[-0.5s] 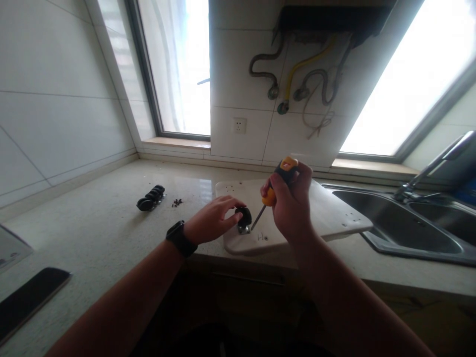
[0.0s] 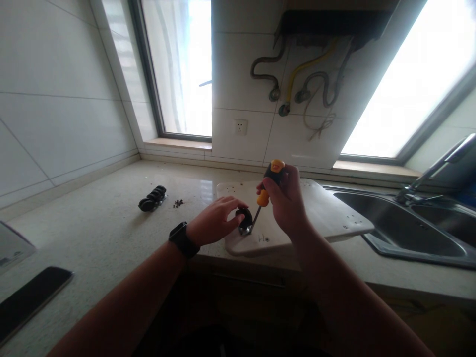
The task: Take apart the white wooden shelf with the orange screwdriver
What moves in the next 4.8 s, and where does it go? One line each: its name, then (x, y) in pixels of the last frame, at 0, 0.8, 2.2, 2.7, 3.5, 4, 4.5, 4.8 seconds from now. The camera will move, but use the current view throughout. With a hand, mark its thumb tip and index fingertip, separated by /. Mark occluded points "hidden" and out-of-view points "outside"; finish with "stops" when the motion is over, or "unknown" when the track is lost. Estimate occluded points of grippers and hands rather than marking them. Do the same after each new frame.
left hand: (243, 216)/(250, 210) (255, 215)/(262, 210) (268, 219)/(257, 208) (263, 215)/(269, 213) (269, 219)/(252, 216) (256, 215)/(267, 214) (260, 216)/(262, 214) (261, 216)/(258, 214)
right hand: (264, 180)/(276, 172) (263, 181)/(280, 176) (261, 182)/(265, 157) (276, 176)/(264, 155) (255, 188)/(268, 168) (272, 181)/(266, 154) (264, 177)/(270, 165) (260, 177)/(275, 164)

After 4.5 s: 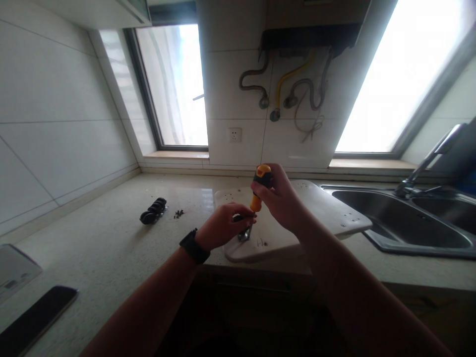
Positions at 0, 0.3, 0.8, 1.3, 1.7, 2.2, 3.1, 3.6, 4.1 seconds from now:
orange and black screwdriver: (257, 200) (257, 202) (257, 201) (251, 200) (254, 202) (247, 201) (252, 202) stops
left hand: (254, 221)/(256, 219) (256, 221)/(253, 219) (260, 223)/(251, 217) (256, 224)/(255, 223) (262, 226)/(249, 225) (264, 224)/(245, 222) (258, 222)/(254, 223) (262, 223)/(246, 223) (261, 221)/(249, 221)
right hand: (252, 184)/(258, 172) (248, 185)/(263, 171) (246, 188)/(263, 172) (255, 185)/(249, 169) (247, 186)/(247, 169) (244, 193)/(245, 166) (252, 187)/(250, 166) (242, 190)/(254, 171) (249, 188)/(255, 169)

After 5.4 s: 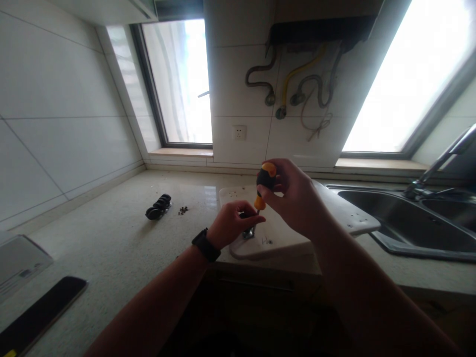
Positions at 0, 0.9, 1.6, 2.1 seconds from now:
orange and black screwdriver: (261, 199) (265, 198) (327, 191) (327, 192)
left hand: (266, 219)/(256, 219) (267, 218)/(259, 218) (260, 213)/(261, 228) (264, 222)/(262, 226)
right hand: (259, 189)/(262, 168) (266, 186)/(270, 164) (354, 168)/(367, 168) (354, 172)/(368, 173)

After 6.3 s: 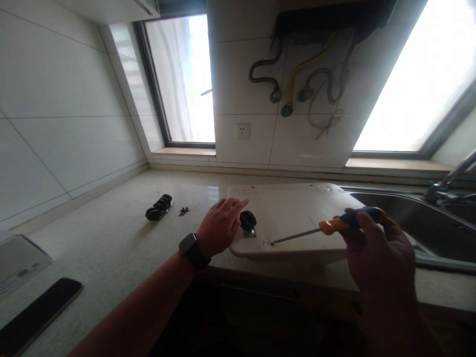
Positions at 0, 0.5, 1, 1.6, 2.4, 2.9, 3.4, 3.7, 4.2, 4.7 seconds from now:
white wooden shelf: (299, 216) (310, 224) (294, 224) (283, 231) (286, 224) stops
orange and black screwdriver: (331, 227) (307, 209) (277, 199) (256, 197) (246, 195) (245, 194) (244, 194) (242, 193) (242, 195) (246, 193)
left hand: (239, 216)/(251, 203) (255, 237)/(259, 220) (245, 236)/(252, 224) (237, 235)/(237, 223) (240, 234)/(240, 220) (244, 211)/(251, 208) (247, 212)/(246, 214) (247, 212)/(243, 215) (250, 213)/(240, 217) (246, 211)/(251, 210)
right hand: (358, 213)/(368, 210) (328, 194)/(344, 188) (284, 186)/(299, 171) (260, 184)/(272, 168) (249, 189)/(245, 165) (234, 184)/(241, 172) (234, 182)/(239, 170) (233, 182)/(237, 166) (233, 179)/(232, 168) (248, 181)/(244, 161)

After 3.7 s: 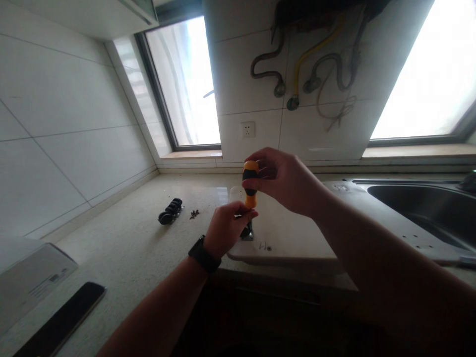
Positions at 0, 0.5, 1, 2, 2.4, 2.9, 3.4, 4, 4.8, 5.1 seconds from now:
left hand: (258, 213)/(253, 217) (260, 215)/(250, 219) (256, 212)/(262, 211) (259, 213)/(253, 218) (260, 212)/(255, 211) (259, 212)/(261, 215) (260, 211)/(252, 217) (256, 210)/(258, 211) (257, 210)/(249, 213) (260, 212)/(255, 209)
right hand: (241, 184)/(244, 167) (240, 181)/(239, 169) (256, 182)/(251, 162) (245, 178)/(243, 160) (254, 187)/(244, 161) (240, 181)/(249, 162) (240, 178)/(239, 165) (249, 183)/(239, 159) stops

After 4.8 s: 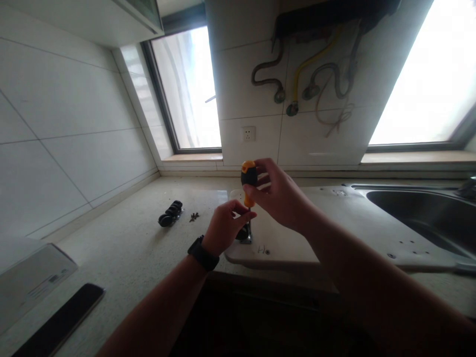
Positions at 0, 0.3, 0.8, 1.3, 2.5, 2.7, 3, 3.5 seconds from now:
orange and black screwdriver: (249, 195) (251, 195) (252, 196) (248, 198) (254, 194) (256, 197) (256, 197) (280, 194)
right hand: (244, 188)/(250, 169) (247, 188)/(251, 169) (248, 193)/(250, 181) (238, 195)/(249, 176) (246, 191)/(253, 171) (245, 190)/(250, 175) (246, 190)/(252, 178) (278, 184)/(287, 170)

